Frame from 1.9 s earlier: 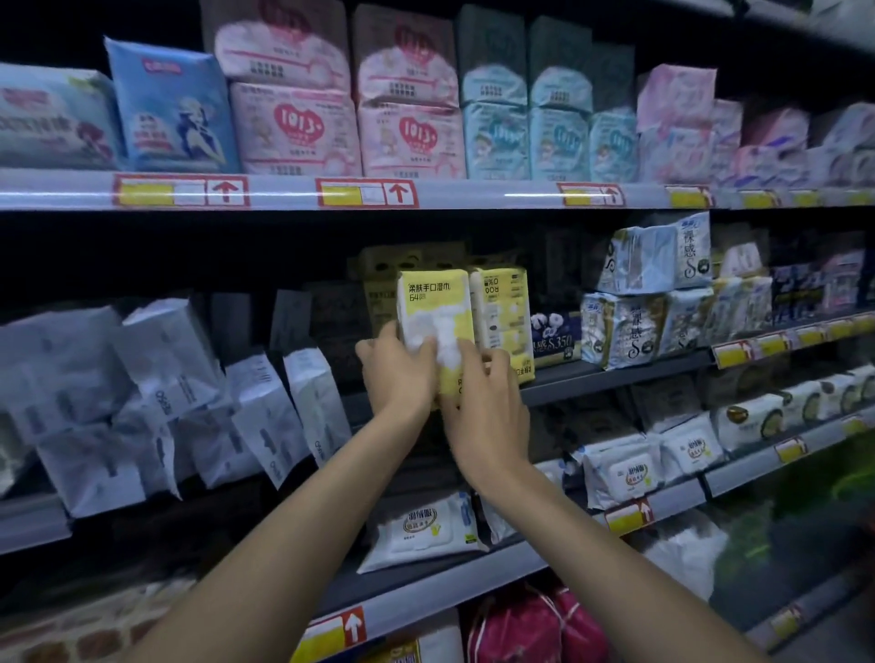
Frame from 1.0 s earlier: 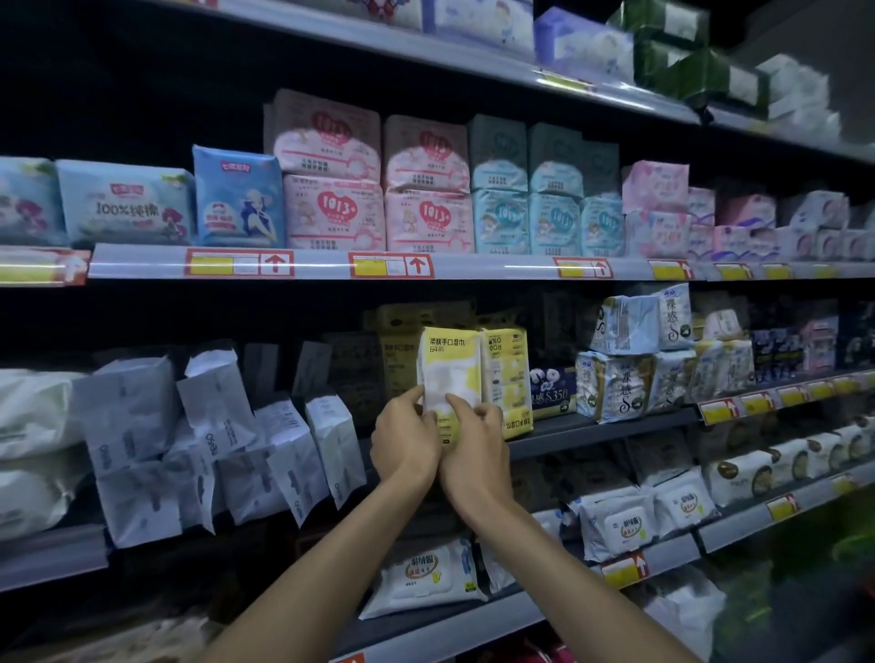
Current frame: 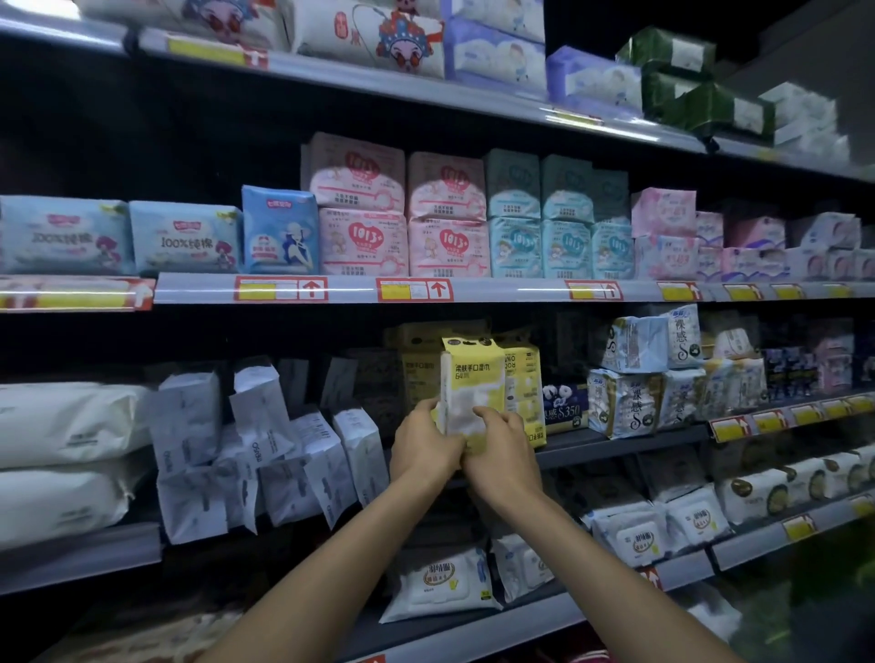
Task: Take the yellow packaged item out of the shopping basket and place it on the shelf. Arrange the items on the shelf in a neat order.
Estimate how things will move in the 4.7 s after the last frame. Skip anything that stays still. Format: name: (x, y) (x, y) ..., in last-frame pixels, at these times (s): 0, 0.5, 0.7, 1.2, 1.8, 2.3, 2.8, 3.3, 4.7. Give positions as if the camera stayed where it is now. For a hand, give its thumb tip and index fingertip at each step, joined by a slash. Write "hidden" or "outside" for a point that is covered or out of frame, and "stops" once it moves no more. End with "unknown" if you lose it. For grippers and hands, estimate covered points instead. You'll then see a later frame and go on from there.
yellow and white wipes pack: (472, 391) (465, 395) (462, 404) (464, 406) (464, 414) stops
white wet wipes pack: (68, 422) (68, 422) (68, 422) (68, 422) (68, 422) (68, 422) (99, 420) (98, 419) outside
white wet wipes pack: (63, 503) (63, 503) (63, 503) (63, 503) (63, 503) (63, 503) (87, 500) (88, 498) outside
left hand: (457, 434)/(438, 396) (456, 442)/(445, 402) (439, 447)/(443, 408) (438, 441)/(433, 401) (372, 441)/(358, 381) (2, 483)/outside outside outside (172, 394)/(158, 364)
right hand: (468, 448)/(472, 411) (462, 459)/(464, 401) (444, 457)/(454, 399) (474, 449)/(460, 402) (425, 433)/(421, 382) (81, 457)/(105, 385) (51, 439)/(147, 402) (93, 424)/(92, 442) (239, 377)/(270, 345)

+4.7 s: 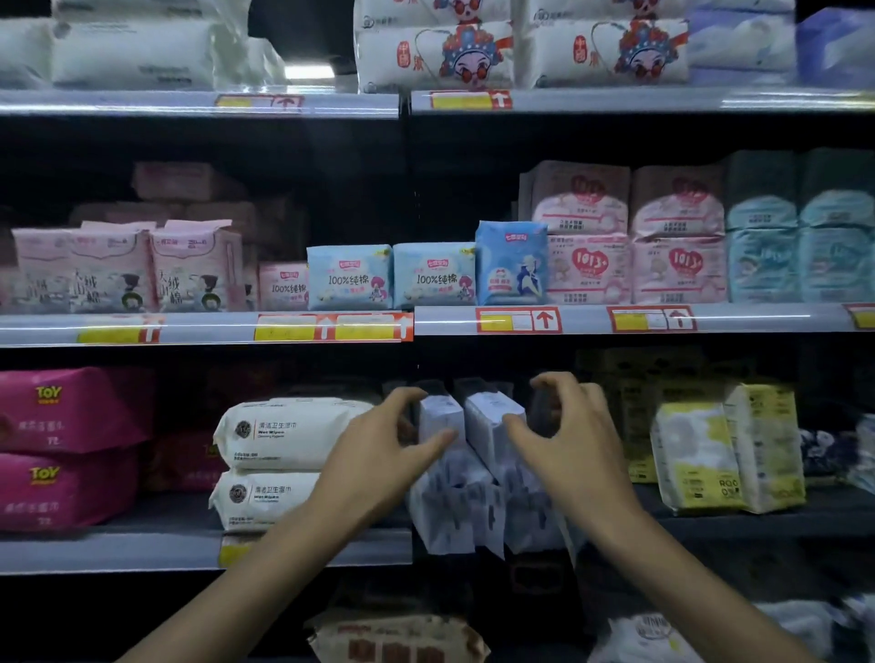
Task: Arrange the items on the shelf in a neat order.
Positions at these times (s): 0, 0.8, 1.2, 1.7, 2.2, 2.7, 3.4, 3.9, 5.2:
bunch of pale lavender tissue packs: (481, 468) (488, 477) (478, 478) (478, 470) (453, 476) (450, 475) (432, 468) (451, 458) (461, 453)
left hand: (456, 426)/(431, 394) (444, 511)/(425, 471) (421, 509)/(415, 495) (442, 505)/(420, 499) (418, 506)/(397, 517) (396, 485)/(376, 494) (390, 428)/(378, 433) (534, 481)/(526, 445) (536, 496)/(530, 473)
right hand: (507, 413)/(529, 382) (549, 466)/(552, 480) (507, 545)/(549, 497) (495, 508)/(550, 492) (472, 521)/(535, 481) (467, 500)/(545, 429) (408, 434)/(434, 432) (564, 412)/(573, 406) (510, 418)/(521, 421)

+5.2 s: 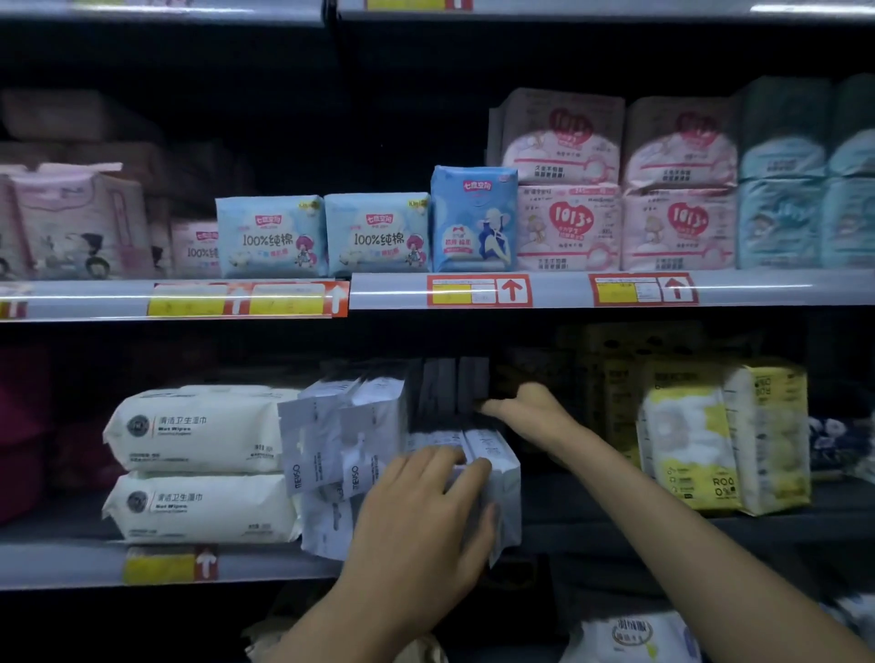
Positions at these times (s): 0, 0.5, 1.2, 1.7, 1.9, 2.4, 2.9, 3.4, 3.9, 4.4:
left hand: (490, 509)/(486, 478) (407, 556)/(378, 531) (393, 546)/(369, 540) (370, 549)/(358, 508) (376, 480)/(358, 407) (387, 468)/(361, 399) (418, 466)/(385, 400) (415, 490)/(388, 420) (589, 575)/(581, 468) (723, 469)/(648, 422)
right hand: (473, 406)/(487, 410) (443, 474)/(472, 431) (406, 500)/(459, 426) (400, 493)/(435, 418) (385, 473)/(390, 403) (387, 467)/(387, 396) (449, 463)/(463, 411) (455, 505)/(483, 432) (644, 549)/(668, 462) (788, 472)/(854, 425)

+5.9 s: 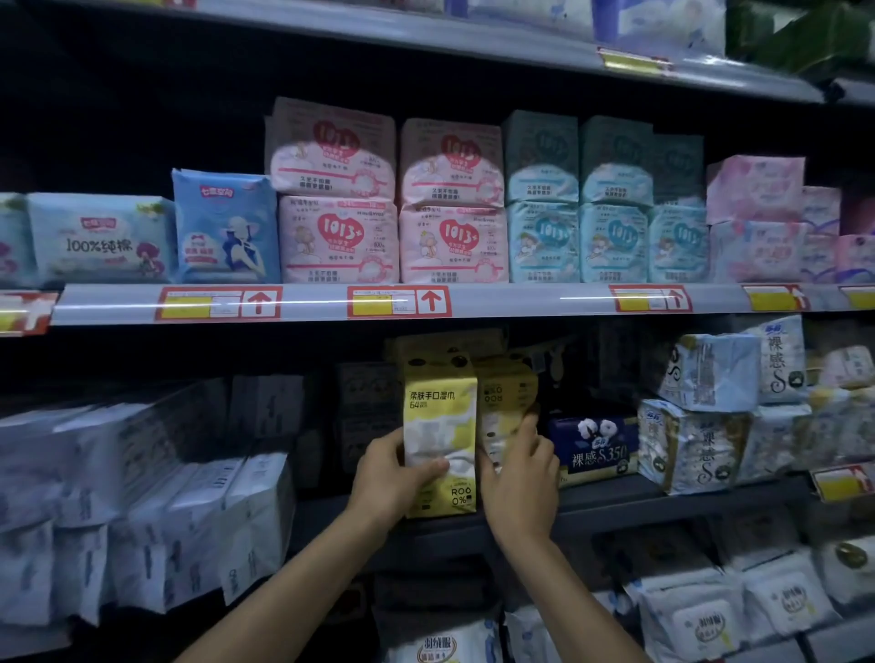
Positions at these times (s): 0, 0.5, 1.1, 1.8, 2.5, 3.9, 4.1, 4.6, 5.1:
bunch of pale lavender tissue packs: (137, 499) (137, 499) (137, 499) (137, 499) (137, 499) (162, 501) (167, 498) stops
left hand: (447, 460)/(438, 443) (457, 445)/(416, 442) (428, 484)/(454, 406) (421, 490)/(443, 452) (204, 508)/(210, 467) (169, 495)/(160, 437) (170, 499)/(155, 459) (164, 499)/(149, 466) (165, 503)/(155, 469)
right hand: (480, 447)/(536, 413) (485, 453)/(525, 410) (498, 484)/(492, 412) (504, 498)/(495, 422) (341, 454)/(351, 421) (188, 497)/(211, 455) (181, 506)/(194, 473) (295, 426)/(292, 434) (291, 428)/(285, 411)

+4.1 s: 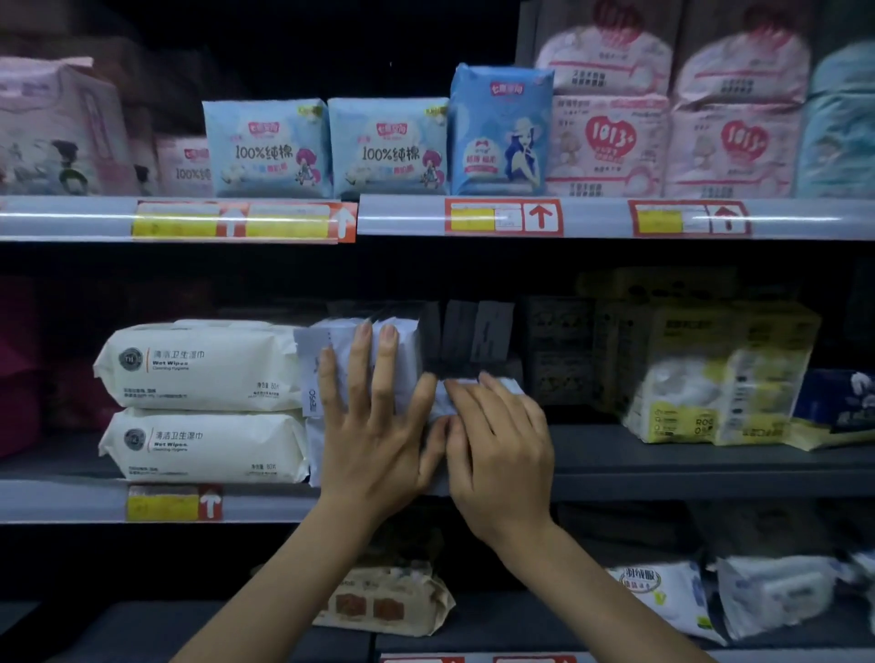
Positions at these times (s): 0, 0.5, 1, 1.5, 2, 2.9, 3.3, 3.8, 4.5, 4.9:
white wet wipes pack: (200, 366) (200, 366) (200, 366) (200, 366) (200, 366) (200, 366) (200, 366) (200, 366) (205, 365) (220, 360)
white wet wipes pack: (204, 446) (204, 446) (204, 446) (204, 446) (204, 446) (204, 446) (204, 446) (204, 446) (209, 445) (221, 440)
left hand: (441, 407)/(422, 370) (435, 407)/(417, 376) (436, 410)/(416, 380) (421, 407)/(386, 334) (426, 393)/(378, 331) (408, 402)/(383, 341) (406, 427)/(383, 350) (422, 389)/(396, 325) (166, 396)/(90, 352) (134, 376)/(118, 365)
right hand: (459, 414)/(454, 386) (522, 352)/(525, 359) (506, 354)/(493, 338) (480, 363)/(475, 371) (449, 396)/(459, 362) (426, 417)/(418, 355) (458, 449)/(444, 377) (443, 406)/(435, 351) (234, 464)/(217, 368) (235, 465)/(223, 380)

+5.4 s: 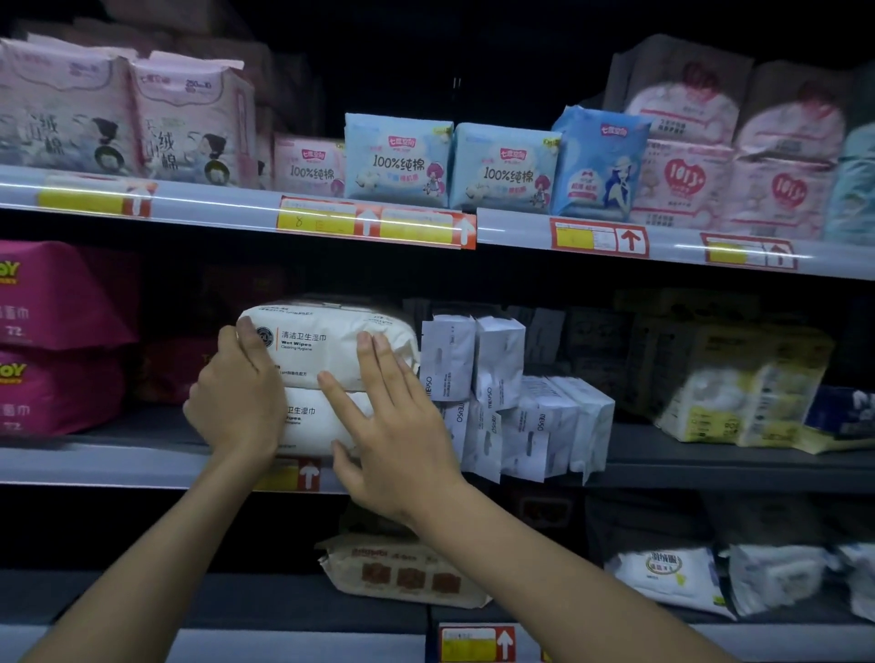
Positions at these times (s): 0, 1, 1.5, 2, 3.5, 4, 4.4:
bunch of pale lavender tissue packs: (506, 399) (503, 397) (489, 402) (476, 407) (496, 400) (487, 396) (480, 400)
left hand: (238, 325)/(245, 353) (528, 421)/(519, 383) unknown
right hand: (345, 436)/(337, 371) (586, 354)/(583, 375) unknown

